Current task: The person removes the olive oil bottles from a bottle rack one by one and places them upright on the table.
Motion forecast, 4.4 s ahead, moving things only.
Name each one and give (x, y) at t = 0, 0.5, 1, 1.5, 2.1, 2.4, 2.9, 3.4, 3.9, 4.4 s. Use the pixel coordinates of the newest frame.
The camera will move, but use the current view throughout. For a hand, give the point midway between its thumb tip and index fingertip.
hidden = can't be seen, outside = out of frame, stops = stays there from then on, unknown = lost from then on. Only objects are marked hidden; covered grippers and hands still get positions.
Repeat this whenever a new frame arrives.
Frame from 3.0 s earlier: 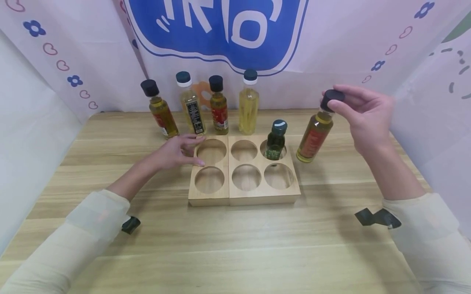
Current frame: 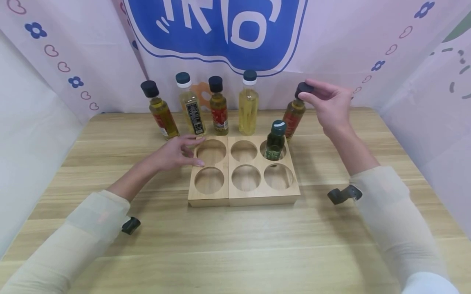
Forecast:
red-label olive oil bottle: (294, 115) (291, 114) (285, 111) (282, 110) (279, 110) stops
right hand: (295, 87) (291, 87) (285, 86) (281, 85) (278, 83) (276, 82) (274, 81) (274, 81) (277, 81) (287, 81)

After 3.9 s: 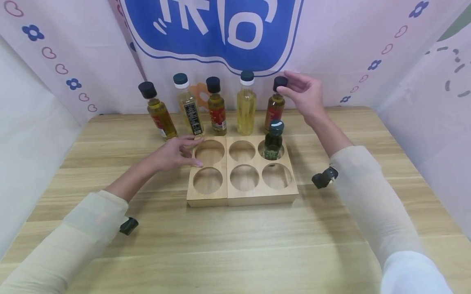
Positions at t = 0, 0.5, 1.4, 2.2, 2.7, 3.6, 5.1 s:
small dark green olive oil bottle: (273, 142) (273, 142) (273, 142) (273, 142) (273, 141) (273, 141) (279, 135)
right hand: (274, 81) (284, 81) (287, 95) (270, 122) (266, 126) (264, 126) (273, 114)

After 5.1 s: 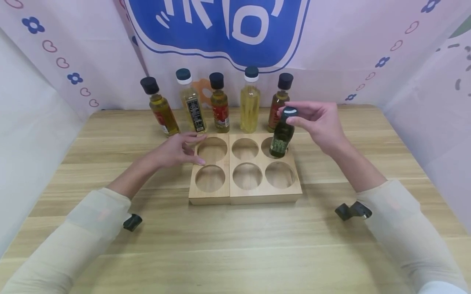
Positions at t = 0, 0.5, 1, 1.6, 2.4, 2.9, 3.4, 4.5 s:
small dark green olive oil bottle: (283, 133) (291, 126) (299, 120) (308, 114) (310, 114) (308, 114) stops
right hand: (278, 112) (289, 102) (299, 93) (310, 89) (311, 90) (309, 91) stops

